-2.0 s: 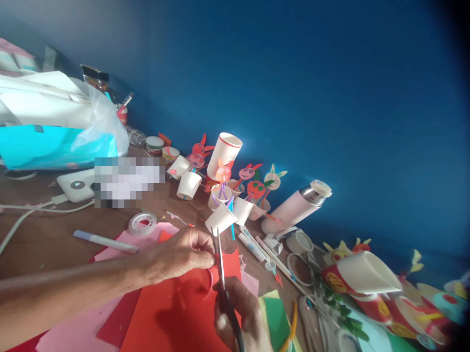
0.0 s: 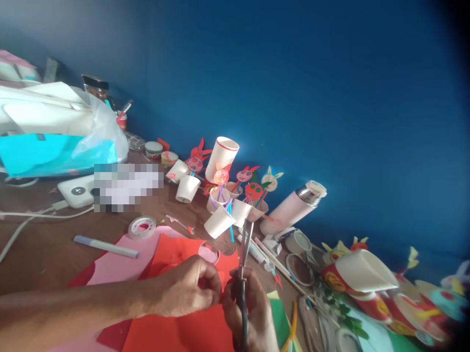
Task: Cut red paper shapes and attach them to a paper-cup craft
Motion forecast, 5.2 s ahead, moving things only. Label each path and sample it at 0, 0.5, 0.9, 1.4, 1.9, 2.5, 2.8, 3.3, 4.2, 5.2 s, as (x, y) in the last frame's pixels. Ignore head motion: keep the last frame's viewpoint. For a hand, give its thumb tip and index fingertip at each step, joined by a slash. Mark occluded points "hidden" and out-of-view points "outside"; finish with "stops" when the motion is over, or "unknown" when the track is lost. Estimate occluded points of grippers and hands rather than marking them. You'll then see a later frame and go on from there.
black-handled scissors: (242, 276) (243, 274) (231, 277) (225, 286) (222, 289) (223, 283) (223, 282) (223, 282) (224, 285) (227, 290)
small red paper cutout: (222, 295) (223, 288) (216, 247) (210, 223) (213, 231) (218, 255) (218, 257) (218, 258) hidden (215, 262)
left hand: (217, 297)/(218, 303) (221, 287)/(217, 293) (216, 247)/(214, 249) (209, 225)/(207, 227) (210, 233)/(210, 235) (219, 256)/(220, 259) stops
right hand: (224, 291)/(231, 279) (227, 288)/(234, 275) (222, 297)/(222, 282) (219, 320)/(217, 297) (213, 317)/(213, 296) (218, 313)/(213, 289) (217, 315)/(214, 292) (217, 314)/(216, 290) (216, 318)/(215, 295) (224, 326)/(224, 296)

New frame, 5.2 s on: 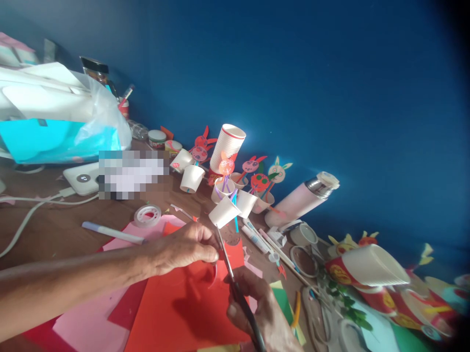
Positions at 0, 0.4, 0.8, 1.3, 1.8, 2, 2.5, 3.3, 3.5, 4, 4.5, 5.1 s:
black-handled scissors: (232, 279) (235, 281) (237, 284) (243, 277) (236, 268) (227, 271) stops
small red paper cutout: (220, 251) (219, 253) (219, 259) (220, 256) (222, 238) (223, 238) (222, 246) (222, 249) stops
left hand: (218, 256)/(218, 261) (219, 259)/(221, 264) (218, 264)/(223, 270) (221, 262)/(218, 264) (222, 236)/(219, 239) (222, 238)/(220, 241) (220, 245)/(219, 249) (219, 248)/(222, 251) (219, 250)/(223, 252) (221, 247)/(223, 252) (222, 249)/(224, 254) (221, 252)/(222, 256)
right hand: (229, 312)/(228, 284) (233, 313)/(231, 285) (235, 317)/(234, 293) (238, 302)/(239, 283) (230, 295)/(224, 273) (220, 300)/(215, 280) (218, 301)/(213, 277) (219, 301)/(214, 278) (218, 301)/(213, 276) (219, 300)/(213, 276) (220, 301)/(216, 275) (220, 302)/(219, 275)

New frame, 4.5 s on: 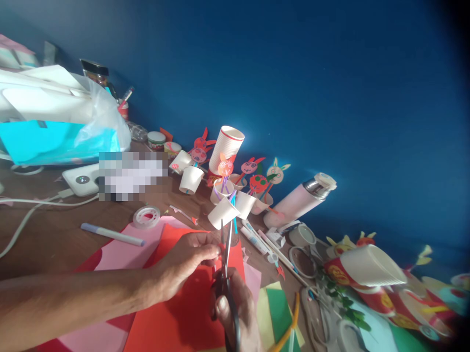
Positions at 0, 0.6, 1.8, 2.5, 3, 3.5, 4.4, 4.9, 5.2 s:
black-handled scissors: (225, 271) (226, 272) (258, 277) (233, 290) (242, 280) (227, 287) stops
small red paper cutout: (222, 249) (221, 250) (222, 242) (219, 237) (221, 250) (218, 257) (222, 252) (226, 251) (230, 249)
left hand: (220, 250)/(223, 254) (219, 253)/(221, 256) (221, 242)/(218, 246) (219, 236)/(218, 241) (219, 253)/(216, 254) (219, 260)/(219, 257) (219, 256)/(220, 254) (224, 259)/(222, 259) (228, 251)/(225, 263)
right hand: (219, 302)/(215, 276) (219, 303)/(218, 276) (256, 300)/(254, 270) (251, 312)/(239, 287) (274, 301)/(256, 278) (259, 269)/(255, 258) (227, 256)/(222, 258) (226, 254)/(226, 267) (230, 257)/(227, 267)

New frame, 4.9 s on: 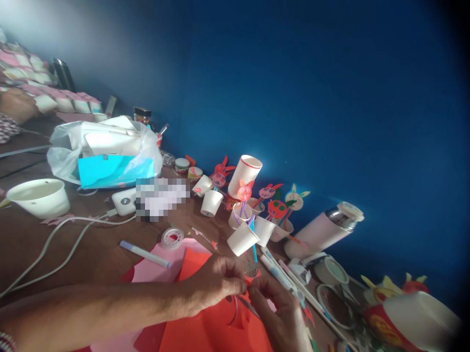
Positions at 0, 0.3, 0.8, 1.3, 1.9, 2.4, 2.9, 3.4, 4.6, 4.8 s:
left hand: (249, 290)/(246, 290) (255, 281)/(250, 294) (254, 292)/(251, 306) (253, 292)/(248, 301) (249, 289)/(249, 297) (245, 279)/(244, 281) (247, 280)/(252, 288) (248, 282)/(255, 290) (245, 272)/(249, 280) (247, 281)/(252, 285)
right hand: (251, 285)/(251, 299) (254, 288)/(252, 299) (252, 290)/(249, 312) (252, 290)/(251, 305) (254, 290)/(250, 294) (252, 287)/(245, 278) (251, 288)/(245, 284) (248, 288)/(247, 286) (252, 287)/(245, 281) (250, 285)/(244, 280)

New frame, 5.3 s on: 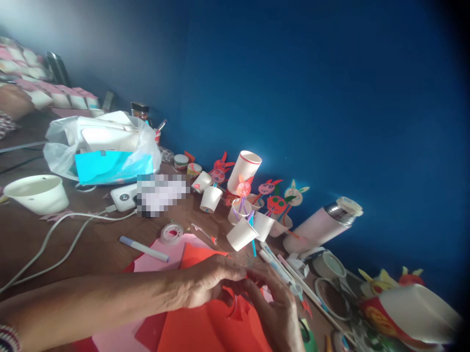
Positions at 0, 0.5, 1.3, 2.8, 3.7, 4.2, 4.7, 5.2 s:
small red paper cutout: (246, 274) (245, 274) (244, 270) (244, 277) (242, 267) (243, 270) (244, 269) (241, 259)
left hand: (246, 278)/(250, 284) (245, 275)/(248, 280) (246, 279)/(245, 284) (246, 270)/(243, 280) (243, 266)/(239, 272) (240, 271)/(236, 279) (246, 269)/(241, 274) (244, 258)/(239, 262)
right hand: (246, 280)/(242, 278) (246, 278)/(241, 276) (244, 276)/(244, 282) (245, 273)/(245, 281) (248, 270)/(246, 279) (245, 271)/(244, 282) (245, 271)/(245, 285) (252, 266)/(250, 275)

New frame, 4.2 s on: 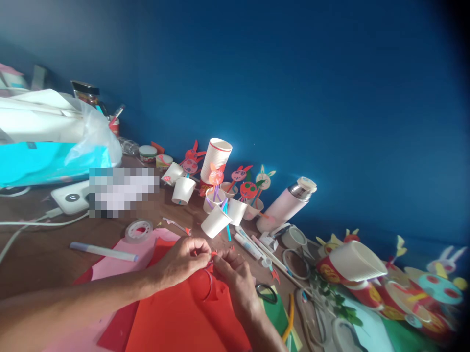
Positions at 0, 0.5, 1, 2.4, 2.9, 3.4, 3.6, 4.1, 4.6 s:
small red paper cutout: (214, 255) (215, 254) (211, 245) (194, 247) (183, 237) (185, 233) (185, 233) (187, 235) (188, 237)
left hand: (210, 257)/(207, 265) (216, 253)/(212, 259) (214, 243)/(210, 248) (193, 247)/(193, 248) (181, 237)/(186, 234) (182, 234)/(180, 237) (183, 233)/(181, 237) (186, 234)/(178, 240) (190, 240)/(188, 249)
right hand: (216, 256)/(215, 266) (216, 256)/(216, 269) (222, 250)/(222, 259) (225, 251)/(227, 252) (221, 253)/(223, 256) (217, 257)/(218, 261) (216, 257)/(217, 261) stops

